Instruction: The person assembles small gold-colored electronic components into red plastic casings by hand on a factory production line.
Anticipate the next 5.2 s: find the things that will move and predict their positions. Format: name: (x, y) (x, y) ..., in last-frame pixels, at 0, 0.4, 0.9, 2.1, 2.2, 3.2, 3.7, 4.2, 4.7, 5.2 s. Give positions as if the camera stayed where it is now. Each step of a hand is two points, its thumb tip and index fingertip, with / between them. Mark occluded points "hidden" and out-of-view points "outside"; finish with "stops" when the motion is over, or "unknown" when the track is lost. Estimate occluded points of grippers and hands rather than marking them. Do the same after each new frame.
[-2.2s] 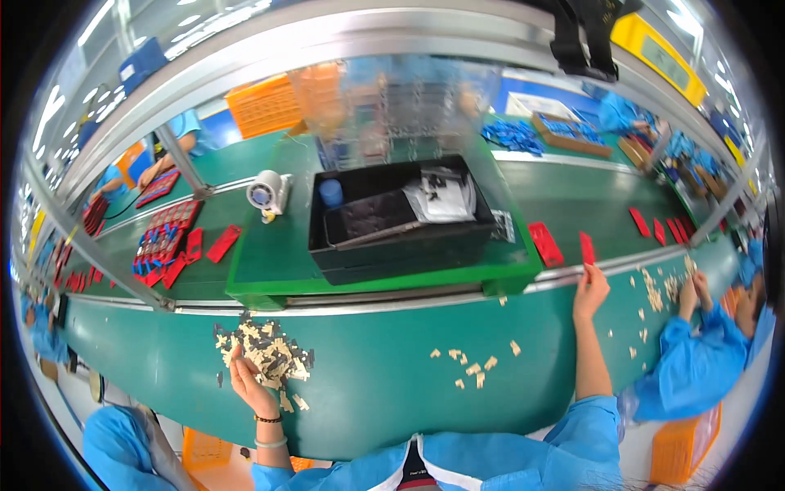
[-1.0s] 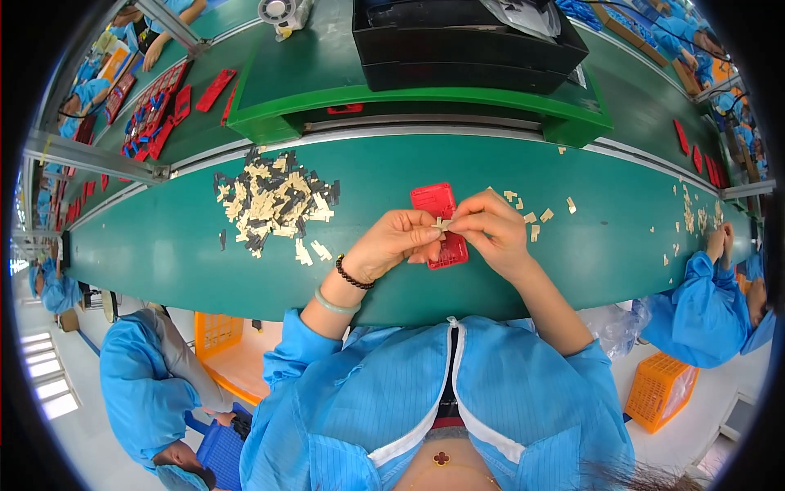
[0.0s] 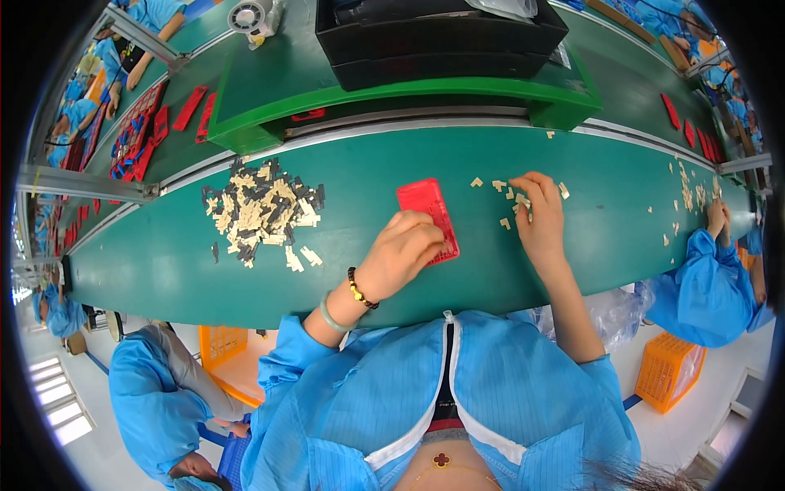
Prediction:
left hand: (441, 251)/(442, 241) (433, 249)/(436, 242) (440, 239)/(449, 208) (434, 240)/(425, 213) stops
right hand: (508, 204)/(510, 194) (445, 254)/(455, 237) (450, 233)/(455, 218) (434, 178)/(439, 179) (434, 179)/(439, 179) (433, 183)/(437, 178) (431, 183)/(436, 179) (433, 184)/(436, 179) (431, 184)/(434, 181) (432, 189)/(427, 170)

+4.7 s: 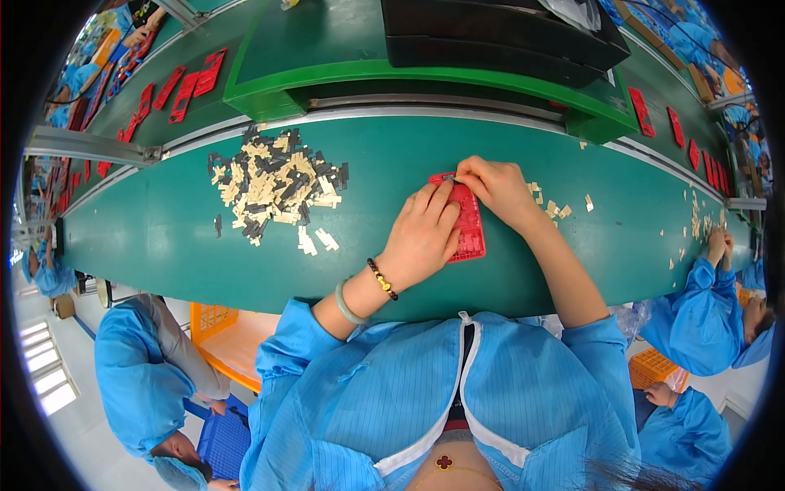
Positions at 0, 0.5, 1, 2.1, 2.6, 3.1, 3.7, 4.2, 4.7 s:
left hand: (454, 232)/(456, 205) (454, 231)/(453, 204) (462, 211)/(466, 180) (387, 468)/(388, 466) unknown
right hand: (461, 177)/(465, 174) (462, 183)/(460, 163) (474, 213)/(477, 191) (501, 73)/(517, 74) (480, 66)/(496, 63) (496, 62)/(501, 47) (490, 61)/(485, 44) (497, 65)/(491, 49) (495, 67)/(493, 53)

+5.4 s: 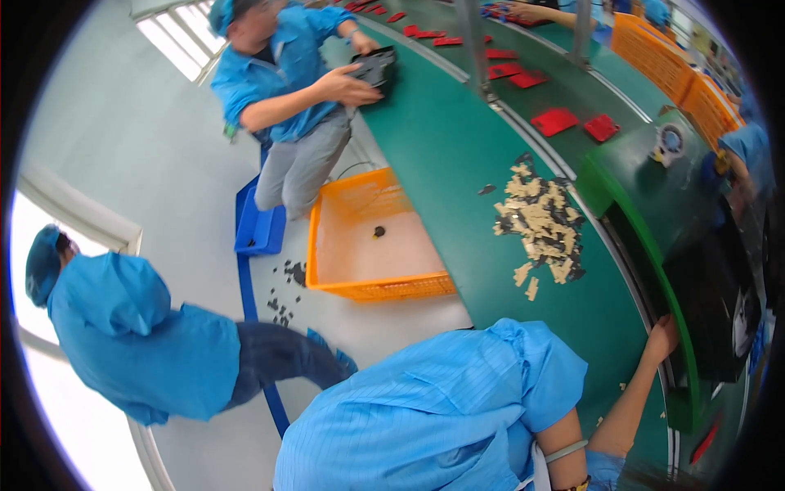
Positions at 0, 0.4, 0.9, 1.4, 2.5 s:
left hand: (477, 452)/(490, 447) (520, 464)/(538, 458) (561, 461)/(582, 463) (513, 354)/(535, 345) (548, 258)/(556, 247)
right hand: (666, 318)/(669, 320) (668, 316)/(674, 304) (664, 316)/(668, 314) (579, 435)/(604, 427) (686, 450)/(700, 438)

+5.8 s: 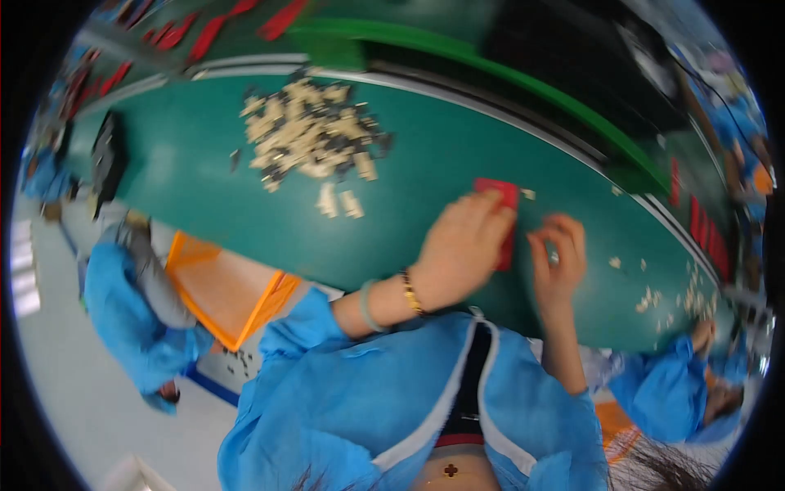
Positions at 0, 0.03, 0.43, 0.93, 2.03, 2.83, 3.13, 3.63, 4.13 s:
red plastic casing: hidden hidden (701, 229) (701, 229) (701, 229) (701, 229) (701, 229) (684, 214) (670, 272)
small gold and black component: (550, 219) (550, 219) (513, 190) (507, 189) hidden hidden hidden hidden hidden
small gold and black component: hidden hidden hidden hidden hidden hidden hidden (331, 128) (479, 160)
left hand: (502, 250)/(516, 227) (499, 243)/(512, 220) (505, 250)/(513, 214) (502, 243)/(514, 212) (513, 217)/(521, 186) (351, 143)/(356, 131) (344, 126)/(346, 120) (330, 134)/(327, 118) (469, 168)/(485, 148)
right hand: (536, 240)/(542, 240) (545, 226)/(550, 227) (519, 184)/(520, 191) (510, 183)/(514, 190) (498, 268)/(508, 248) (517, 150)/(523, 123) (643, 228)/(646, 217) (675, 228)/(685, 223) (649, 281)/(651, 284)

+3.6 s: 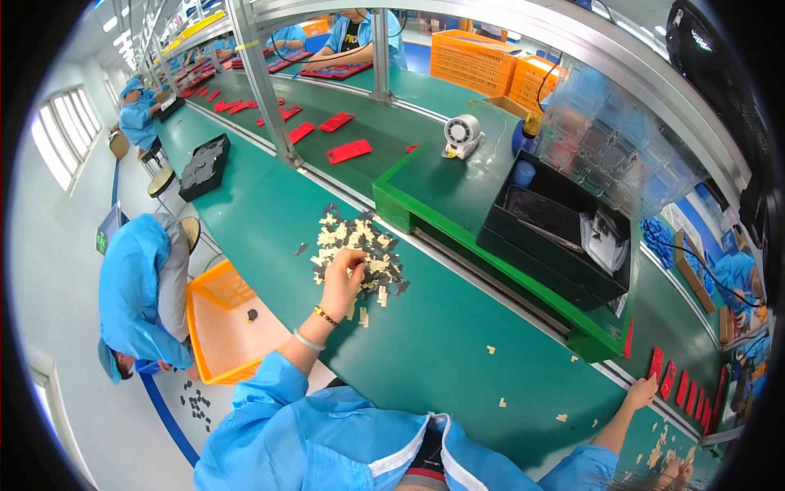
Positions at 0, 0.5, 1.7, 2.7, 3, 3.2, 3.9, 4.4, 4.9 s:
red plastic casing: (655, 366) (614, 406) (451, 364) (451, 364) (451, 364) (451, 364) (451, 364) (452, 370) (452, 371)
small gold and black component: (364, 260) (453, 309) hidden hidden (457, 384) (454, 386) (458, 356) (459, 340) (456, 340)
left hand: (362, 264)/(364, 252) (445, 313)/(460, 302) (459, 367)/(464, 365) (452, 387)/(460, 381) (449, 381)/(454, 376) (450, 385)/(452, 379) (444, 343)/(455, 331) (447, 378)/(455, 359) (446, 376)/(455, 358)
right hand: (646, 381)/(657, 374) (594, 419)/(597, 422) (477, 367)/(476, 365) (455, 392)/(470, 386) (452, 390)/(465, 385) (448, 392)/(462, 387) (460, 357)/(466, 350) (466, 337)/(467, 342) (463, 339)/(466, 341)

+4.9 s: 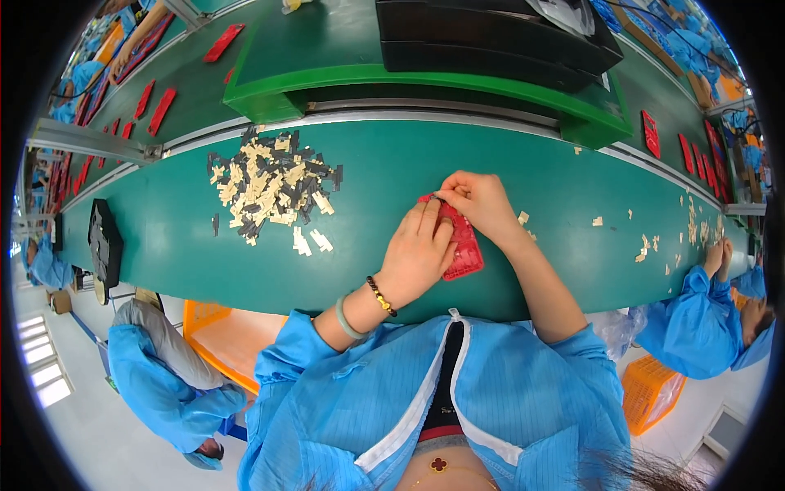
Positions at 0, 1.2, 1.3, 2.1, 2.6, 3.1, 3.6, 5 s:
red plastic casing: (453, 237) (439, 222) (438, 150) hidden hidden hidden hidden hidden
red plastic casing: (650, 134) (650, 134) (650, 134) (648, 131) (647, 146) (625, 186) (498, 232) (455, 247)
small gold and black component: hidden hidden hidden hidden hidden (318, 187) (423, 211) (452, 236)
left hand: (450, 244)/(447, 219) (396, 201)/(390, 164) (352, 184)/(338, 147) (281, 196)/(281, 178) (307, 186)/(298, 161) (300, 197)/(323, 187) (418, 222)/(440, 219) (443, 253)/(445, 247)
right hand: (441, 192)/(446, 191) (441, 261)/(441, 248) (436, 200)/(436, 183) (620, 159)/(638, 142) (629, 153)/(632, 141) (605, 200)/(611, 190) (457, 261)/(453, 254) (463, 226)/(455, 224)

